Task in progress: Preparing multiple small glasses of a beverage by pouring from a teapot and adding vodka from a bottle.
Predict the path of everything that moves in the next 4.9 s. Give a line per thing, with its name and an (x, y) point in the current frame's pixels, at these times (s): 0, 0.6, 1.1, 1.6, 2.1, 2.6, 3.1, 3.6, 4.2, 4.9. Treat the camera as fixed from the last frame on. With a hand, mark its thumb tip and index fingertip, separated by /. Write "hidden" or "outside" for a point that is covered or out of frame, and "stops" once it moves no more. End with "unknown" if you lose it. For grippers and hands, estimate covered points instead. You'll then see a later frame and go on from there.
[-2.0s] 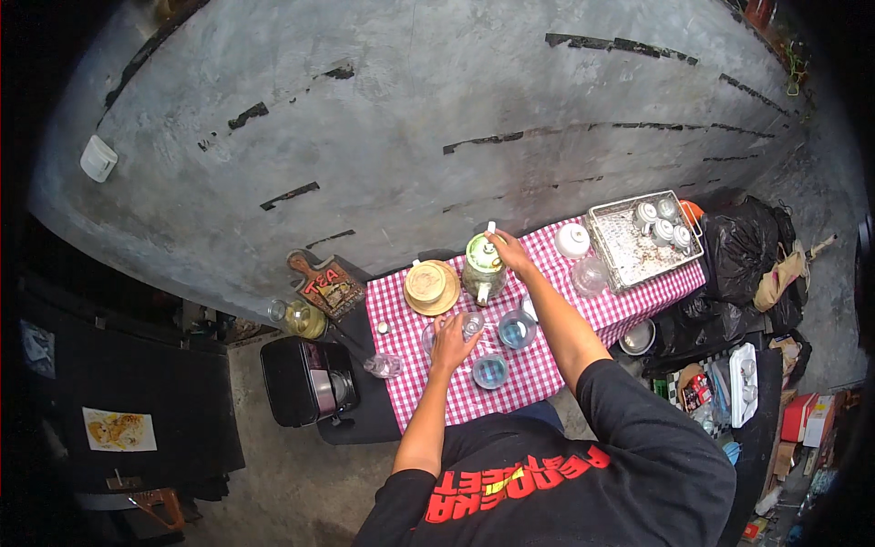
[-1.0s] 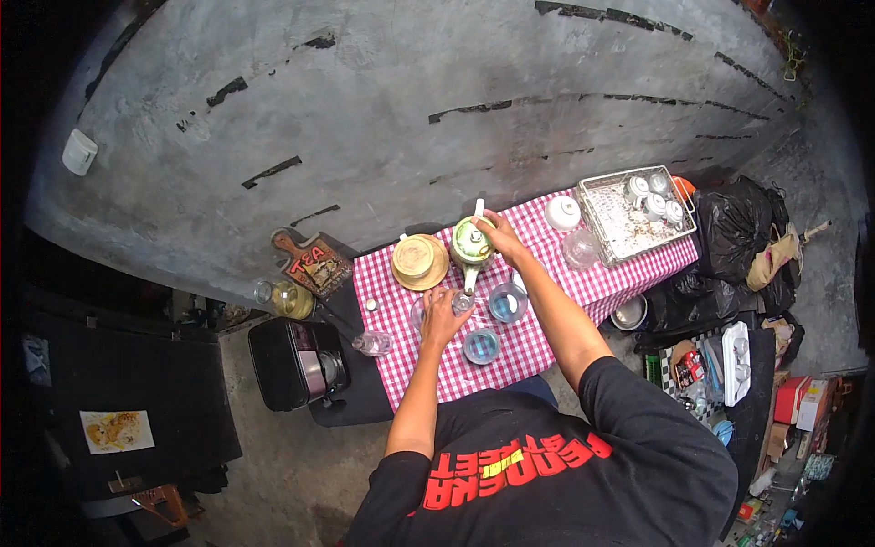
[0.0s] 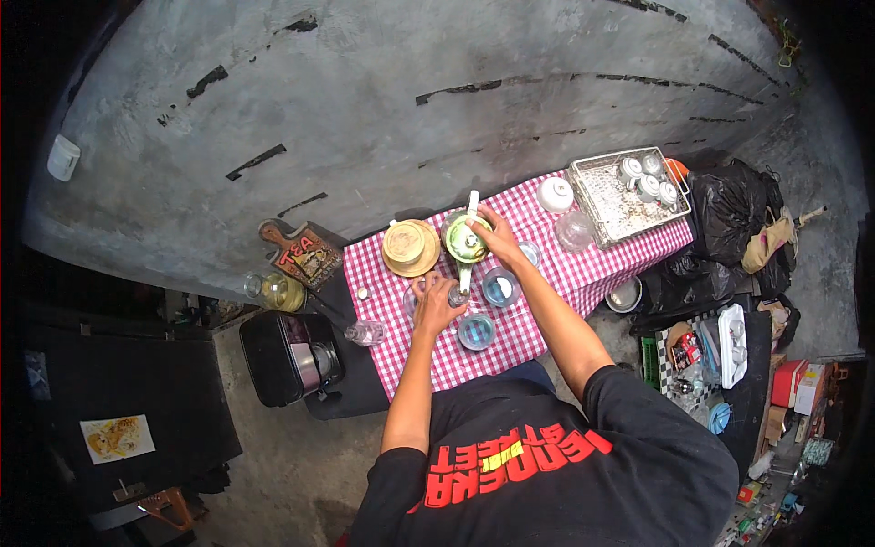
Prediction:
right hand: (466, 222)/(470, 207) (467, 233)/(472, 212) (467, 238)/(473, 216) (468, 239)/(475, 218) (467, 242)/(476, 219) (467, 247)/(476, 221) stops

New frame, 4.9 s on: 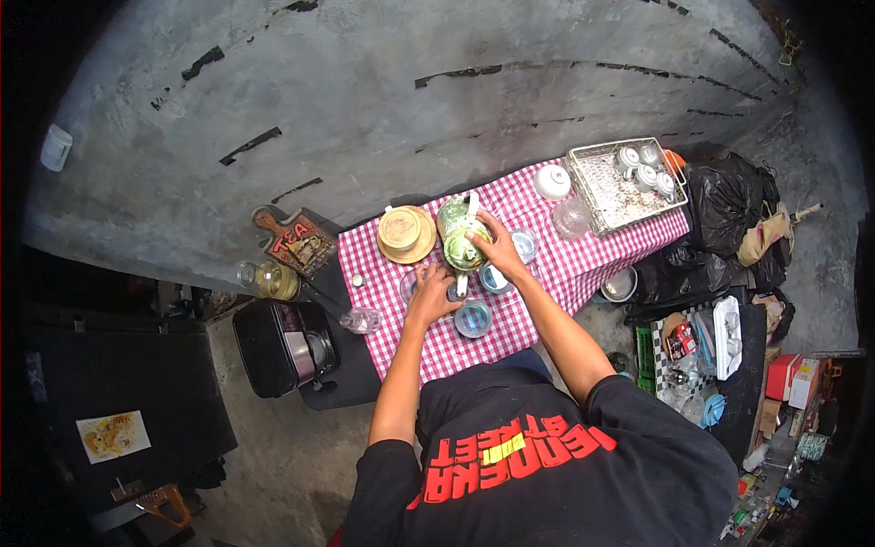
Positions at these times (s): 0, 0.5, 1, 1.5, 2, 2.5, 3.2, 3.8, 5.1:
green patterned teapot: (462, 234) (459, 231) (461, 224) (457, 215) stops
clear shot glass: (455, 291) (455, 290) (456, 290) (455, 289) (455, 288) (450, 287) (472, 286) (495, 279) (482, 277)
left hand: (461, 304)/(456, 283) (461, 302)/(455, 280) (461, 301)/(454, 278) (462, 302)/(456, 279) (461, 302)/(454, 279) (459, 300)/(451, 276) (480, 298)/(469, 273) (508, 294)/(499, 261) (488, 293)/(476, 269)
right hand: (465, 235)/(473, 212) (463, 227)/(470, 204) (461, 208)/(466, 192) (456, 185)/(462, 180) (455, 178)/(459, 180) (465, 171)/(461, 182) (501, 258)/(494, 252) (508, 276)/(507, 261) (491, 275)/(497, 261)

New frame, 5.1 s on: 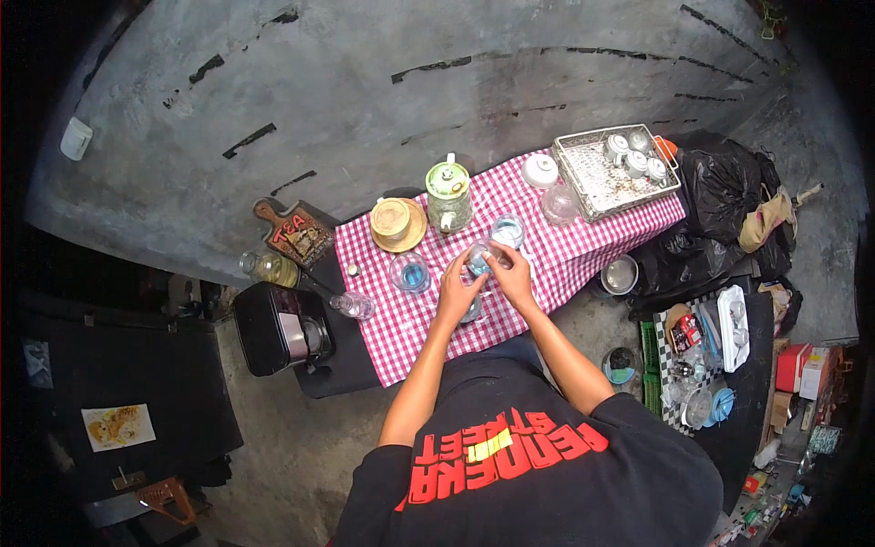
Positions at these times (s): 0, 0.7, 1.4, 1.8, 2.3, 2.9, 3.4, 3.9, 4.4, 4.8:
green patterned teapot: (448, 196) (448, 196) (451, 199) (448, 200) (455, 204) (450, 213) stops
clear shot glass: (479, 258) (452, 263) (445, 258) (442, 255) (449, 259) (448, 268) (448, 273) stops
left hand: (485, 273)/(472, 250) (461, 272)/(443, 254) (455, 266)/(440, 249) (454, 263)/(438, 244) (457, 267)/(442, 252) (458, 274)/(443, 261) (459, 278)/(443, 264) stops
right hand: (487, 256)/(494, 243) (490, 206)/(483, 213) (444, 163)/(456, 172) (442, 167)/(450, 169) (448, 177)/(456, 169) (450, 190)/(456, 175) (449, 197)/(457, 180) (448, 201)/(457, 182) (447, 206)/(457, 185) (446, 209)/(457, 187)

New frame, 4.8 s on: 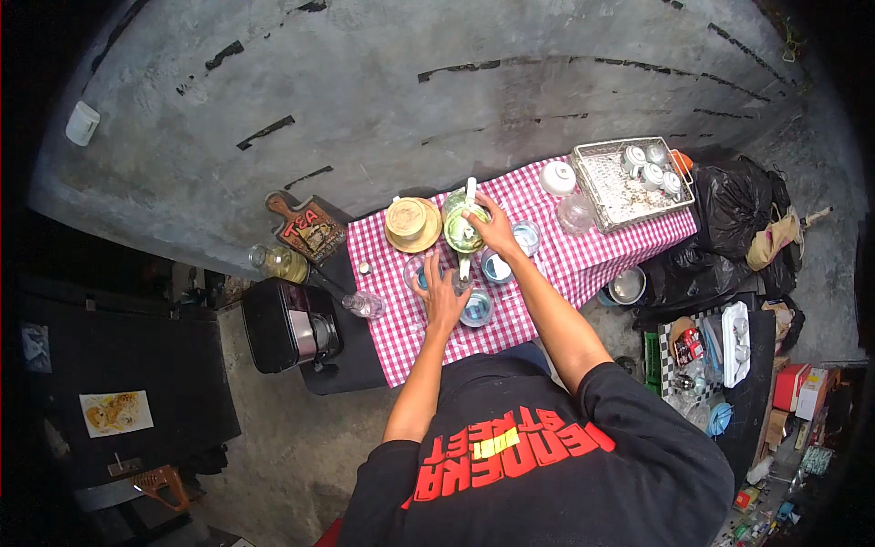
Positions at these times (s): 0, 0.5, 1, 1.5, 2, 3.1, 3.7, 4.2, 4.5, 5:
green patterned teapot: (465, 222) (462, 223) (463, 225) (464, 224) (465, 225) (463, 225) (463, 223) (464, 214) (463, 205) (463, 203)
right hand: (461, 214)/(472, 191) (461, 218)/(473, 194) (462, 221)/(476, 196) (462, 221)/(476, 197) (462, 222)/(476, 197) (463, 222)/(477, 197) (462, 214)/(475, 193) (465, 190)/(476, 177) (462, 177)/(473, 170) (462, 168)/(469, 172)

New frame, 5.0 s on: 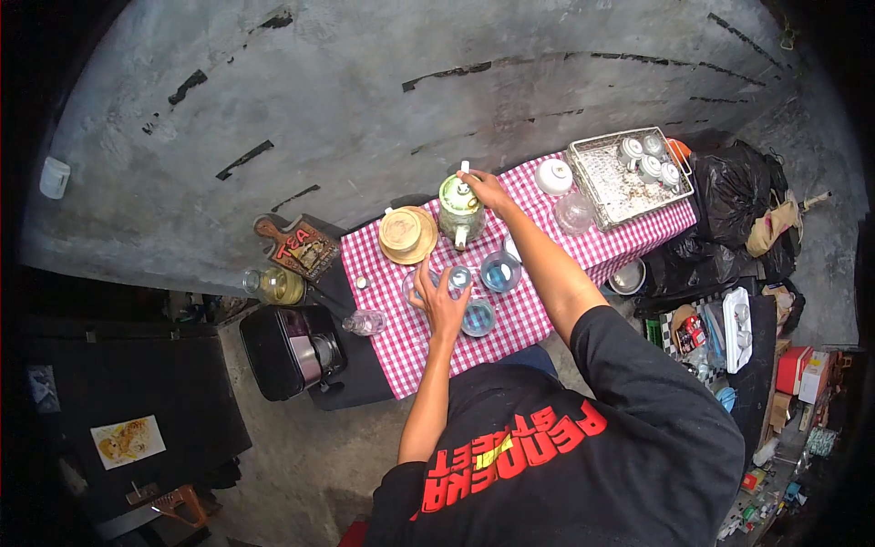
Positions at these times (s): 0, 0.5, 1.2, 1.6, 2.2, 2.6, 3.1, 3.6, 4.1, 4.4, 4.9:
clear shot glass: (458, 279) (465, 274) (516, 270) (547, 239) (542, 218) (538, 214) (555, 229) (516, 325) (454, 338) (436, 341) (450, 322)
left hand: (471, 289)/(452, 270) (477, 283)/(459, 264) (525, 283)/(511, 256) (525, 298)/(512, 269) (525, 295)/(514, 271) (525, 289)/(513, 266) (515, 299)/(506, 278) (526, 333)/(508, 307) (459, 352)/(445, 323) (442, 358)/(424, 322) (378, 314)/(352, 301)
right hand: (457, 172)/(464, 174) (485, 167)/(480, 169) (525, 271)/(518, 259) (540, 243)/(549, 226) (539, 229)/(550, 202) (537, 230)/(547, 199) (561, 230)/(556, 223) (521, 304)/(509, 320) (457, 359)/(454, 330) (438, 358)/(438, 327) (442, 333)/(449, 310)

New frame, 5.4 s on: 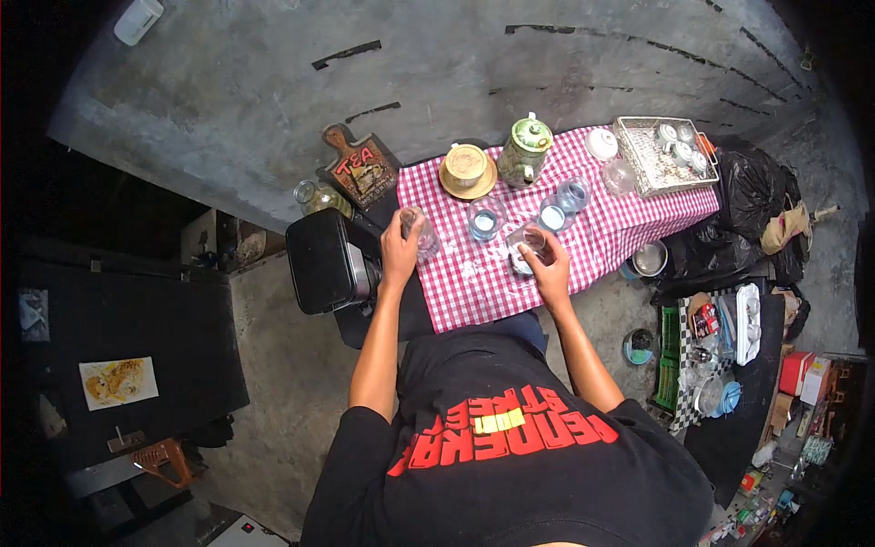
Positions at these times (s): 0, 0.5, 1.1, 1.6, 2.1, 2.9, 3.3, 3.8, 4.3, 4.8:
clear shot glass: (526, 242) (560, 180) (567, 170) (472, 263) (458, 263) (455, 245) (504, 195) (522, 167) (499, 181) (507, 179)
clear vodka bottle with blue label: (418, 234) (401, 158) (378, 155) (380, 163) (380, 161) (377, 165) (377, 168) (390, 177) (376, 199) (373, 199)
left hand: (421, 216)/(415, 213) (398, 66)/(398, 80) outside/(367, 17) outside/(374, 28) (377, 51)/(402, 53) (414, 168)/(387, 100) (425, 187)/(387, 132) (409, 213)/(402, 130) (381, 230)/(393, 145) (369, 230)/(390, 151)
right hand: (520, 248)/(527, 229) (556, 190)/(564, 162) (553, 200)/(548, 144) (489, 309)/(443, 218) (478, 297)/(427, 226) (472, 271)/(423, 228) (513, 223)/(478, 178) (494, 218)/(505, 129) (471, 235)/(484, 143) (476, 239)/(493, 136)

